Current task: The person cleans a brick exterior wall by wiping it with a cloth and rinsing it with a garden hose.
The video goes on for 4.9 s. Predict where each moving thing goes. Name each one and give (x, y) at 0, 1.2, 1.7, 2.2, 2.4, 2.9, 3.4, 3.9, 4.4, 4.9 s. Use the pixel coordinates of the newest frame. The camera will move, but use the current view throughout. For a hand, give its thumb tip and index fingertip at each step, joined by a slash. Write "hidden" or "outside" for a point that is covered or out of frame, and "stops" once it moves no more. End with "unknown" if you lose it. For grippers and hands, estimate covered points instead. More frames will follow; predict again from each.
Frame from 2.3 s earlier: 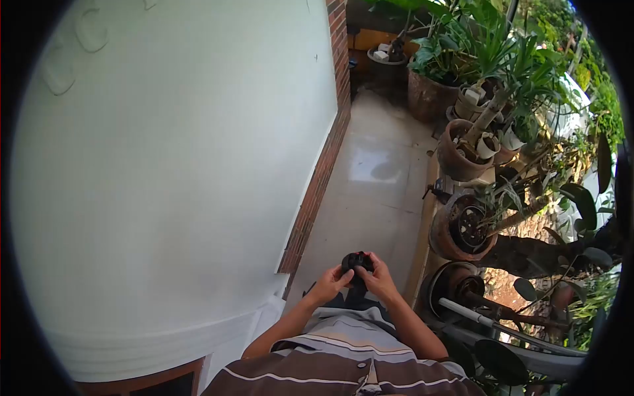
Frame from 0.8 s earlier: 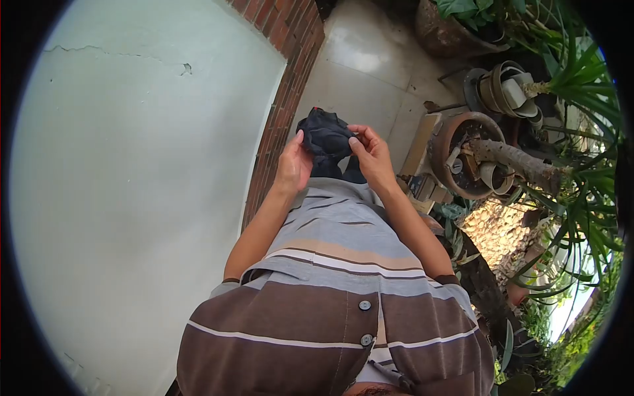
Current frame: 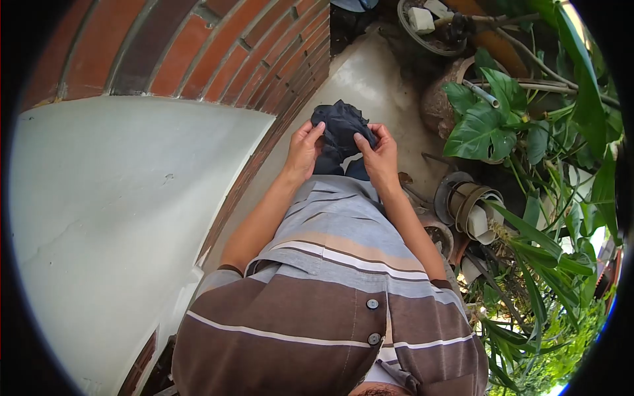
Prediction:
dark blue cloth: (342, 125) (331, 136) (336, 142) (335, 139) (334, 136) (322, 146) (334, 155) (330, 149) (336, 128) (321, 131)
left hand: (322, 124)/(328, 123) (311, 169)/(306, 165) (352, 162)/(322, 158) (335, 155)/(330, 142) (335, 151)/(329, 142) (312, 173)/(312, 165) (301, 203)/(304, 193) (305, 189)/(305, 183) (322, 161)/(327, 163) (313, 164)/(311, 165)
right hand: (356, 134)/(362, 130) (347, 107)/(341, 93) (338, 143)/(325, 130) (340, 136)/(328, 125) (340, 132)/(329, 122) (343, 129)/(331, 123) (339, 106)/(323, 102) (331, 105)/(317, 92) (319, 119)/(298, 109) (316, 99)/(303, 89)

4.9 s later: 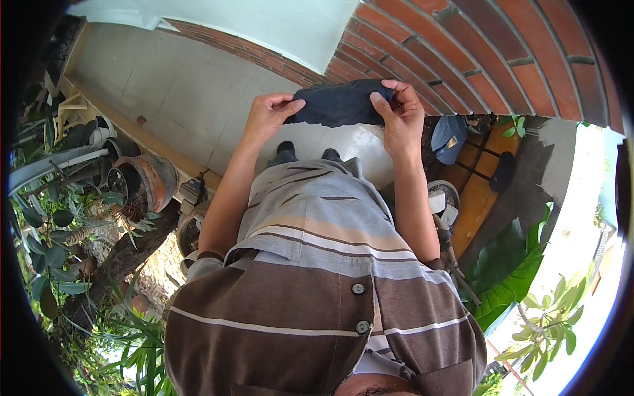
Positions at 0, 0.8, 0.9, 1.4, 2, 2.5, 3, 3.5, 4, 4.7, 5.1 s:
dark blue cloth: (339, 104) (311, 114) (313, 113) (323, 119) (317, 120) (311, 124) (305, 128) (311, 133) (314, 138) (321, 144) (313, 126)
left hand: (302, 102)/(299, 102) (287, 103)/(284, 92) (287, 111)/(282, 96) (288, 113)/(282, 80) (284, 118)/(278, 85) (269, 110)/(266, 90) (262, 111)/(255, 97) (281, 132)/(271, 110) (300, 161)/(292, 125) (296, 131)/(299, 141) (295, 118)/(307, 120)
right hand: (374, 95)/(381, 84) (346, 117)/(348, 98) (347, 117)/(349, 100) (359, 116)/(360, 100) (354, 122)/(356, 96) (351, 126)/(352, 97) (347, 119)/(344, 103) (340, 138)/(343, 109) (344, 151)/(345, 126) (347, 126)/(353, 115) (309, 167)/(303, 150)

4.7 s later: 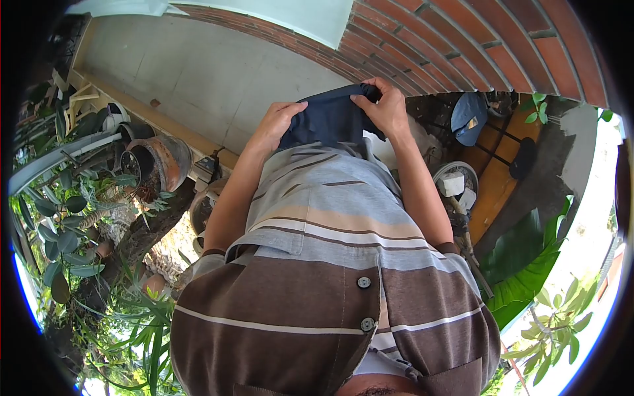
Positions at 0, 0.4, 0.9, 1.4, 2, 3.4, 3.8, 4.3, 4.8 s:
dark blue cloth: (331, 117) (321, 97) (325, 99) (343, 107) hidden hidden (543, 13) hidden hidden
left hand: (304, 103)/(308, 114) (303, 90)/(316, 92) (300, 82)/(314, 83) (309, 87)/(319, 94) (290, 95)/(299, 99) (254, 129)/(256, 127) (262, 113)/(262, 107) (284, 93)/(286, 85) unknown
right hand: (358, 97)/(365, 86) (317, 140)/(311, 122) (351, 90)/(340, 85) (370, 89)/(354, 89) unknown

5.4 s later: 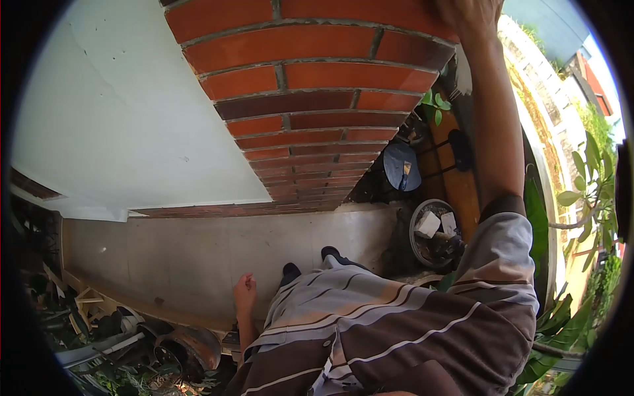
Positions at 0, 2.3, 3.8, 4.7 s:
left hand: (252, 279)/(251, 274) (256, 256)/(255, 251) (262, 265)/(260, 260) (261, 267)/(258, 261)

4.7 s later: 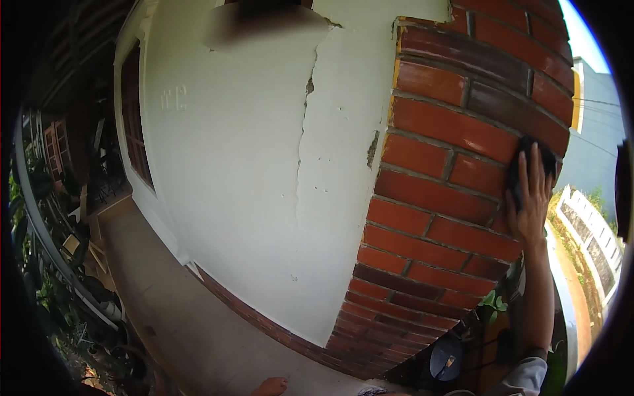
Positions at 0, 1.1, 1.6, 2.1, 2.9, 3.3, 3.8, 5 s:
dark blue cloth: (530, 173) hidden hidden (564, 20) (381, 161) (521, 166) (424, 318) (373, 277)

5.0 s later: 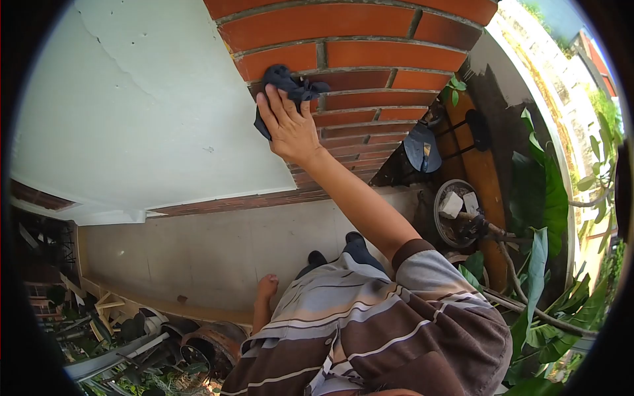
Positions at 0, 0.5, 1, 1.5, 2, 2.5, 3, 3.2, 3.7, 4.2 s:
dark blue cloth: (285, 91) (432, 95) (391, 114) (349, 146) (315, 161) (356, 160) (384, 165) (322, 174) (357, 156) (350, 153)
left hand: (276, 278)/(274, 276) (272, 300)/(272, 298) (263, 188)/(260, 175) (276, 130)/(273, 105) (297, 108)/(306, 92) (308, 115)/(315, 98) (309, 117)/(315, 102) (303, 115)/(314, 100) (302, 116)/(311, 99) (302, 122)/(313, 104)
right hand: (276, 123)/(274, 91) (407, 84)/(443, 85) (360, 119)/(392, 105) (324, 145)/(353, 137) (297, 156)/(320, 152) (344, 155)/(360, 156) (380, 162)/(386, 162) (319, 170)/(326, 173) (346, 152)/(364, 151) (336, 146)/(358, 145)

